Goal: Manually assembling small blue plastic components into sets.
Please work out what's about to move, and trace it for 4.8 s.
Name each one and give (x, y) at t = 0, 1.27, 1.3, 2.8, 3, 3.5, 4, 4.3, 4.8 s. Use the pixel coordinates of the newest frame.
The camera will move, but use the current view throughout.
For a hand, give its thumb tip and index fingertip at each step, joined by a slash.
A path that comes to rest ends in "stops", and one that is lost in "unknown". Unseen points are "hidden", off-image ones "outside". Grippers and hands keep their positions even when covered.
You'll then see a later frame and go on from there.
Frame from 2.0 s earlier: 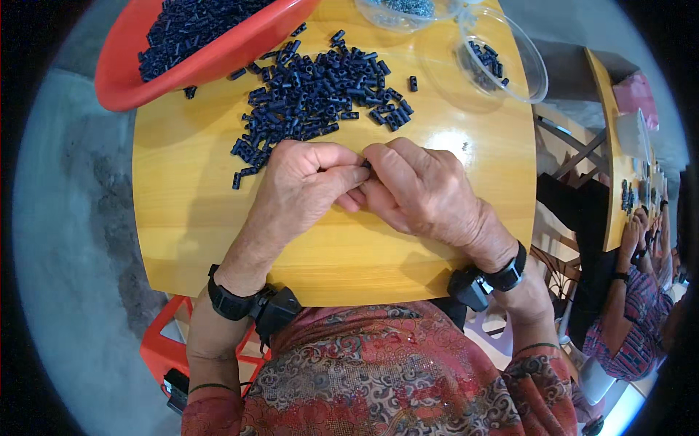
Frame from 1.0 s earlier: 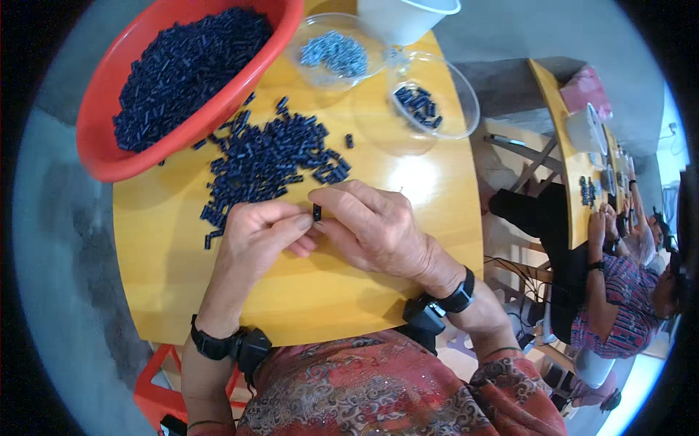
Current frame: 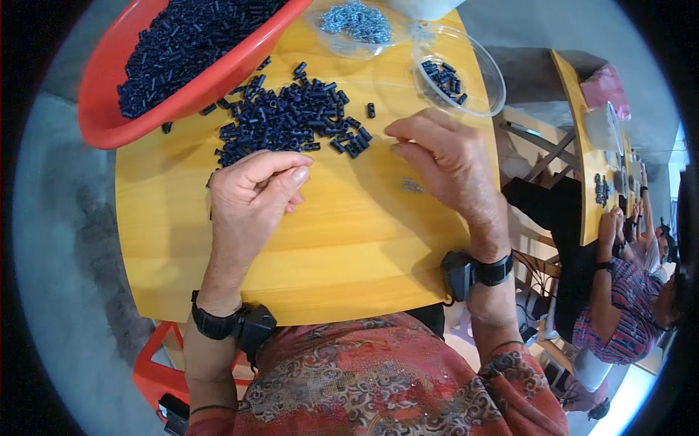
dark blue plastic barrel: hidden hidden hidden (325, 178) (332, 182) (336, 191) (336, 193) (337, 191) (333, 180)
left hand: (299, 171)/(306, 164) (329, 188)/(326, 180) (329, 187)/(326, 179) (324, 186)/(324, 179) (328, 187)/(330, 181) (330, 197)/(334, 188) (330, 199)/(333, 193) (331, 197)/(333, 194) (327, 183)/(331, 181)
right hand: (404, 148)/(400, 135) (342, 191)/(342, 180) (342, 191)/(342, 180) (427, 161)/(424, 150) (413, 154)/(417, 152) (355, 180)/(346, 168) (349, 188)/(337, 167) (344, 188)/(332, 174) (350, 175)/(343, 159)

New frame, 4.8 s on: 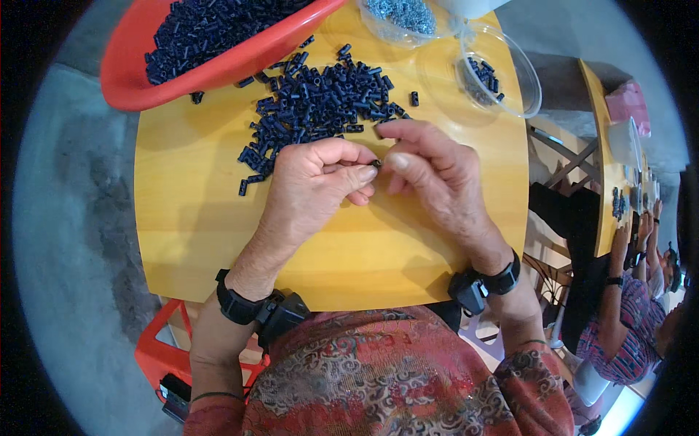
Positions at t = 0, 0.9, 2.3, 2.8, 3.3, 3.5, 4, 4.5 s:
dark blue plastic barrel: (375, 165) (368, 167) (381, 170) (376, 171) (378, 166) (412, 220) (406, 285) (408, 297)
left hand: (369, 168)/(373, 166) (370, 171)/(371, 165) (375, 172)/(375, 164) (371, 174)/(371, 166) (371, 170)/(374, 166) (400, 224)/(403, 215) (403, 285)/(405, 281) (401, 295)/(407, 293)
right hand: (394, 161)/(388, 145) (393, 182)/(385, 173) (391, 160)/(384, 161) (388, 165)/(380, 163) (399, 153)/(394, 147) (424, 139)/(419, 129) (361, 168)/(351, 153) (304, 168)/(293, 153)

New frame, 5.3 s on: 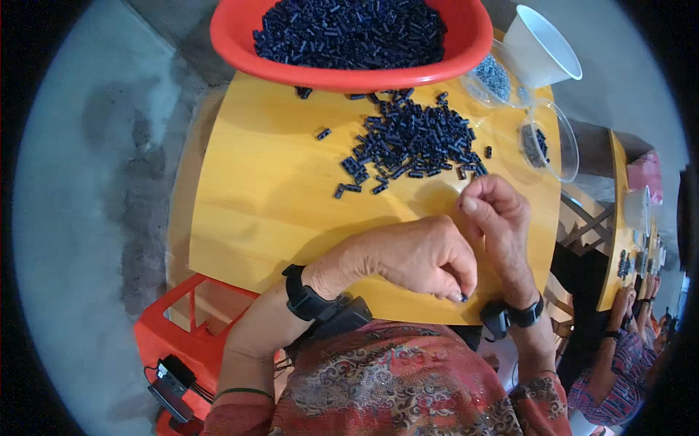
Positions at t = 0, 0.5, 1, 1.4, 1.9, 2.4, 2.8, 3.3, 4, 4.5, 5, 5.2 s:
dark blue plastic barrel: (463, 298) (464, 213) (458, 210) (459, 210) (456, 210) (452, 216) (455, 210) (453, 209) (454, 206) (456, 200) (460, 203) (456, 205)
dark blue plastic plunger: hidden (474, 202) (472, 203) (469, 205) (464, 208) (464, 209) (464, 209) (461, 207) (462, 201) (462, 196) (464, 198) (458, 201)
left hand: (451, 298)/(457, 294) (459, 221)/(463, 216) (455, 214)/(455, 207) (456, 213)/(455, 208) (453, 214)/(450, 208) (450, 220)/(449, 215) (452, 214)/(451, 211) (451, 214)/(448, 208) (451, 210)/(450, 207) (452, 205)/(450, 199) (454, 205)/(454, 207) (452, 206)/(451, 211)
right hand: (463, 205)/(465, 200) (478, 203)/(477, 195) (476, 207)/(476, 196) (472, 209)/(471, 198) (469, 212)/(471, 204) (467, 221)/(469, 213) (470, 214)/(466, 207) (470, 207)/(468, 202) (465, 210)/(465, 207) (452, 222)/(474, 196) (463, 215)/(478, 202) (459, 218)/(473, 206)

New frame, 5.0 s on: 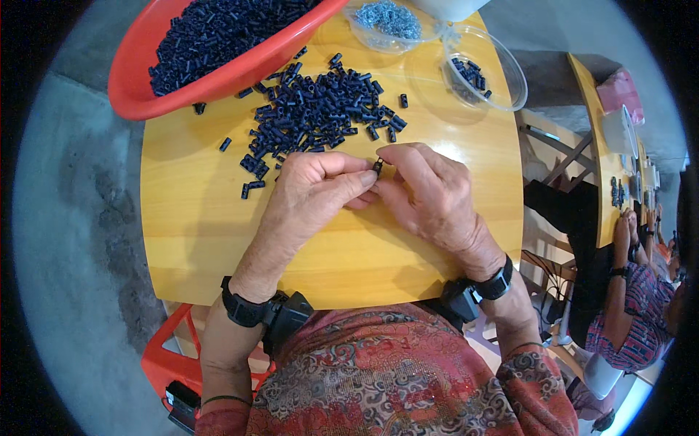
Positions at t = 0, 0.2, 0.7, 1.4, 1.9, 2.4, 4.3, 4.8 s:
dark blue plastic barrel: (377, 169) (373, 172) (374, 190) (373, 191) (373, 191) hidden hidden hidden
left hand: (369, 173)/(375, 174) (369, 175)/(374, 179) (368, 194)/(370, 198) (358, 206)/(368, 202) (366, 198)/(369, 202) (362, 206)/(370, 209) (290, 179)/(245, 121) (342, 157)/(298, 90)
right hand: (385, 181)/(394, 162) (381, 185)/(390, 169) (370, 210)/(393, 197) (362, 219)/(386, 211) (371, 212)/(391, 195) (364, 228)/(388, 217) (391, 211)/(372, 197) (375, 219)/(360, 208)

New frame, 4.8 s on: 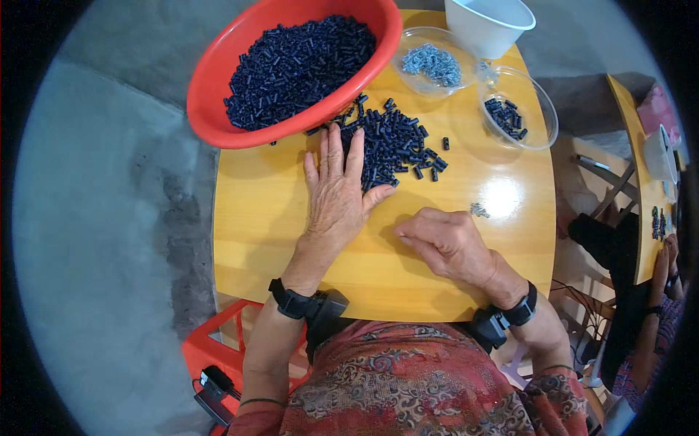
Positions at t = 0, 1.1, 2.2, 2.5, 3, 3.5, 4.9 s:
dark blue plastic barrel: hidden (354, 208) hidden hidden (426, 211) hidden (432, 208)
left hand: (392, 189)/(355, 130) (351, 213)/(351, 202) (406, 200)/(408, 195) (407, 195)/(411, 190) (418, 209)/(425, 204) (454, 278)/(462, 274) (425, 201)/(435, 195)
right hand: (415, 245)/(403, 234) (407, 245)/(402, 238) (425, 224)/(426, 216) (485, 174)/(490, 169) (492, 194)/(491, 188) (494, 211)/(496, 198) (452, 198)/(446, 192)

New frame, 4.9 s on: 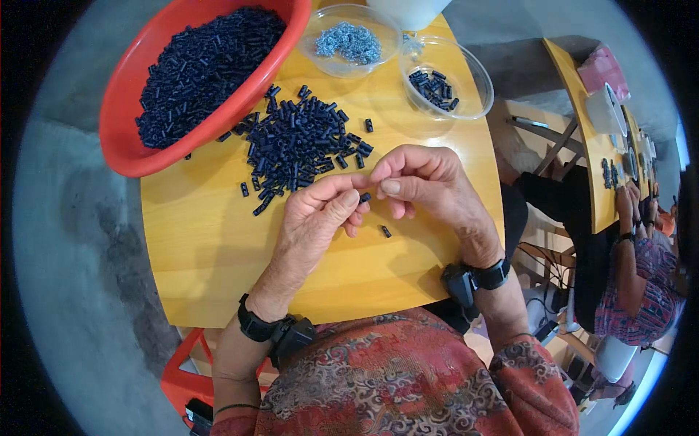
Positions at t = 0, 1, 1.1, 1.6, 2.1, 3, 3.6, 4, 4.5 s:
small metal spring: hidden (367, 189) (370, 190) hidden hidden hidden (381, 185) (382, 178) hidden
left hand: (355, 192)/(366, 182) (356, 203)/(362, 187) (352, 200)/(357, 184) (346, 197)/(347, 183) (354, 200)/(360, 191) (362, 204)/(368, 199) stops
right hand: (384, 184)/(376, 179) (373, 198)/(374, 187) (374, 199)/(374, 189) (365, 203)/(372, 191) (371, 204)/(370, 195) (372, 196)/(370, 187) (389, 177)/(380, 172) (386, 173)/(373, 169) (379, 188)/(362, 161)

